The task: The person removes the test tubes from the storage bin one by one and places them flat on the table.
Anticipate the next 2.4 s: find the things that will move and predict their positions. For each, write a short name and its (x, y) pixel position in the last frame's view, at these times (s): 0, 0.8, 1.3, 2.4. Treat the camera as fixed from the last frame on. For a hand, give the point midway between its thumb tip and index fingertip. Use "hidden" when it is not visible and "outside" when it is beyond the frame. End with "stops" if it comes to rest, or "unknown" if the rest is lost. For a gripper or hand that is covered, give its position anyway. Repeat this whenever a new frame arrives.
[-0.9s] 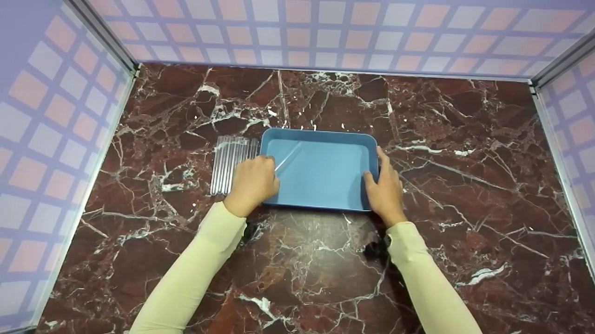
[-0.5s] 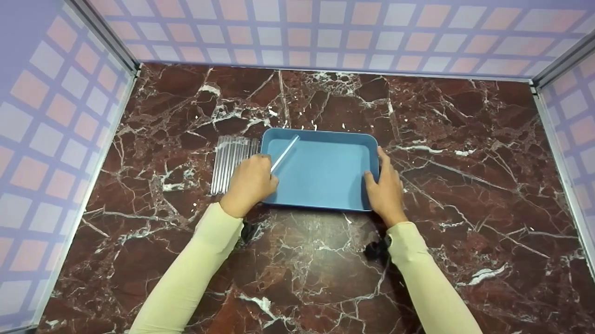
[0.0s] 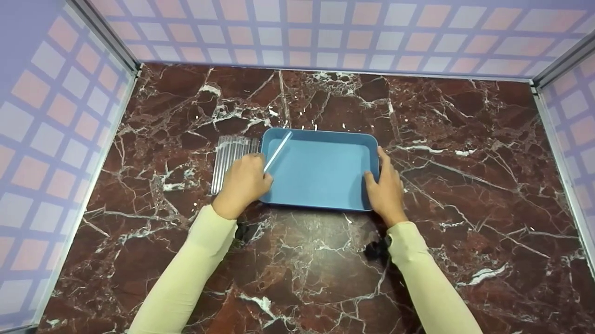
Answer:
clear test tube: (276, 153) (262, 153) (252, 153) (253, 169)
left hand: (260, 170) (249, 172) (241, 172) (239, 176)

